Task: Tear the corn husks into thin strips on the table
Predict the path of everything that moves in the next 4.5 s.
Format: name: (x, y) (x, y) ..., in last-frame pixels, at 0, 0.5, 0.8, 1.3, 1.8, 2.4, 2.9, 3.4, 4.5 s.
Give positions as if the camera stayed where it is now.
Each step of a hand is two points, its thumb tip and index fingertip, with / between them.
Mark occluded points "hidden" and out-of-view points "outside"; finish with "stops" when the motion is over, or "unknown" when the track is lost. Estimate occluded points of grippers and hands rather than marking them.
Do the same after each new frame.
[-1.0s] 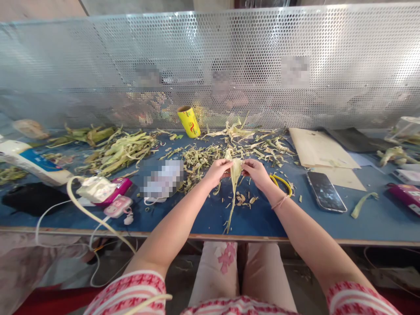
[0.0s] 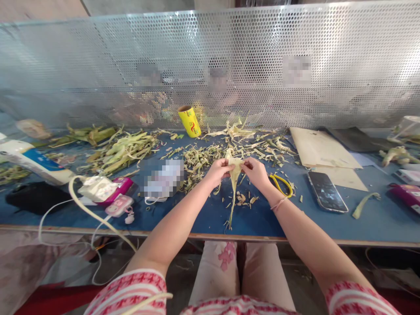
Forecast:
small pale corn husk piece: (235, 170) (237, 166) (229, 156) (232, 155) (231, 156) (239, 160) (238, 160) (238, 160) (234, 158)
left hand: (239, 165)/(234, 164) (245, 173)/(241, 168) (236, 160)/(231, 157) (238, 165)/(233, 164) (236, 164)/(231, 166) (241, 169)/(235, 169) (240, 167)/(233, 165) stops
right hand: (241, 166)/(241, 166) (240, 162)/(245, 160) (232, 171)/(236, 174) (235, 167)/(240, 170) (235, 166)/(241, 169) (236, 165)/(242, 168) (238, 164)/(243, 167) (239, 165)/(242, 165) (231, 169)/(235, 170)

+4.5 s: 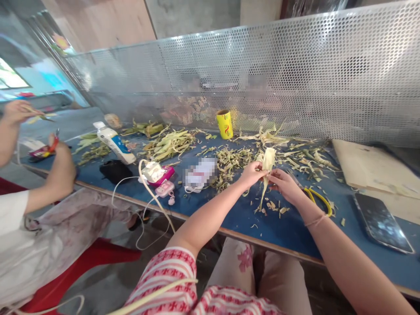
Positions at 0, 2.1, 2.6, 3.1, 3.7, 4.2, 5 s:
small pale corn husk piece: (268, 164) (259, 162) stops
right hand: (266, 175)/(269, 176) (261, 185)/(257, 186) (260, 186)/(256, 187) (259, 189)/(254, 191) (256, 209)/(249, 199) (268, 182)/(263, 181) (264, 182)/(259, 183)

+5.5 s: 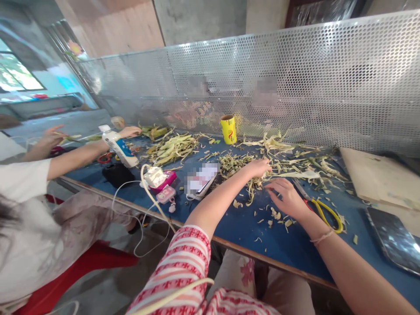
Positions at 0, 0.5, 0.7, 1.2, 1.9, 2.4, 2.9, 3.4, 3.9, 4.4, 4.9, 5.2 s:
large green corn husk bunch: (156, 132) (156, 132) (156, 132) (156, 132) (180, 145) (189, 150) (226, 143) (294, 129) (309, 157) (296, 165) (294, 175) (292, 174)
left hand: (263, 171)/(270, 172) (258, 164)/(265, 158) (250, 155)/(253, 147) (238, 134)/(238, 124) unknown
right hand: (270, 190)/(263, 189) (272, 188)/(265, 189) (271, 188)/(265, 189) (270, 189)/(264, 190) (267, 192)/(261, 195) (266, 193)/(261, 196) (266, 193)/(260, 196) (293, 174)/(296, 168) (306, 165)/(309, 158) (293, 171)/(292, 164) (295, 170)/(295, 178) (295, 168)/(297, 176)

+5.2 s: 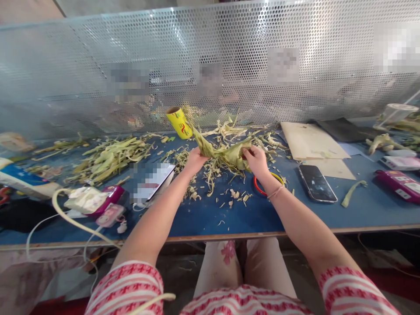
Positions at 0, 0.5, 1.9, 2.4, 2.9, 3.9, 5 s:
large green corn husk bunch: (226, 155) (224, 154) (212, 151) (215, 148) (227, 144) (230, 143) (238, 147)
right hand: (242, 149)/(246, 155) (246, 146)/(247, 149) (225, 141)/(226, 142) (229, 142)/(229, 143) (237, 136)/(239, 139) (229, 139)/(238, 139) (246, 139)/(248, 139)

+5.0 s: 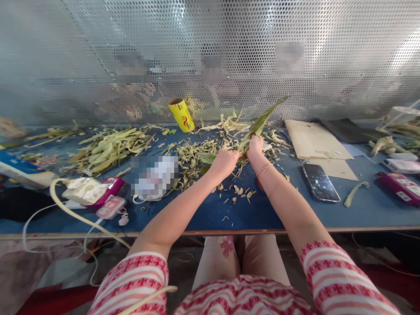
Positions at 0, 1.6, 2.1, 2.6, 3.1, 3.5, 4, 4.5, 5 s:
large green corn husk bunch: (247, 143) (229, 141) (229, 139) (231, 137) (232, 134) (228, 135) (227, 135) (230, 137) (223, 134)
scissors with red and yellow handles: (261, 179) hidden (257, 171) (246, 164) (249, 164) (252, 165) (255, 164) (254, 159) (256, 157)
left hand: (241, 155)/(235, 159) (231, 133)/(233, 123) (228, 131)/(228, 125) (231, 130)/(233, 128) (233, 127)/(231, 127) (234, 128)/(234, 126) (233, 126)/(231, 124) (236, 130)/(237, 128) (236, 127)/(234, 129)

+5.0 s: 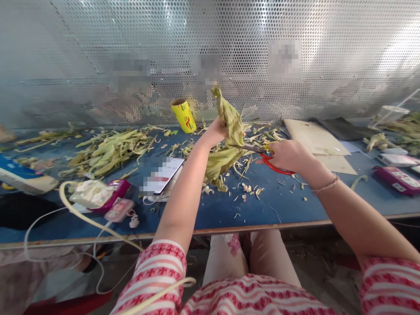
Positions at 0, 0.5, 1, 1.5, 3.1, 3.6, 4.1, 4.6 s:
large green corn husk bunch: (232, 133) (235, 129) (235, 133) (240, 132) (220, 119) (231, 123) (224, 115) (195, 111)
scissors with red and yellow handles: (264, 155) (259, 155) (259, 155) (259, 153) (251, 144) (244, 147) (243, 143) (262, 148)
left hand: (246, 125)/(243, 127) (246, 123)/(243, 119) (246, 122)/(243, 119) (248, 120)/(245, 118) (226, 109)/(222, 112) (236, 121)/(233, 117) (226, 104)/(222, 101) (201, 95)/(202, 105)
right hand: (257, 160)/(271, 154) (251, 162)/(266, 158) (252, 159)/(268, 159) (251, 158)/(269, 154) (247, 148)/(261, 146) (232, 149)/(251, 151) (234, 143)/(250, 147) (260, 150)/(267, 156)

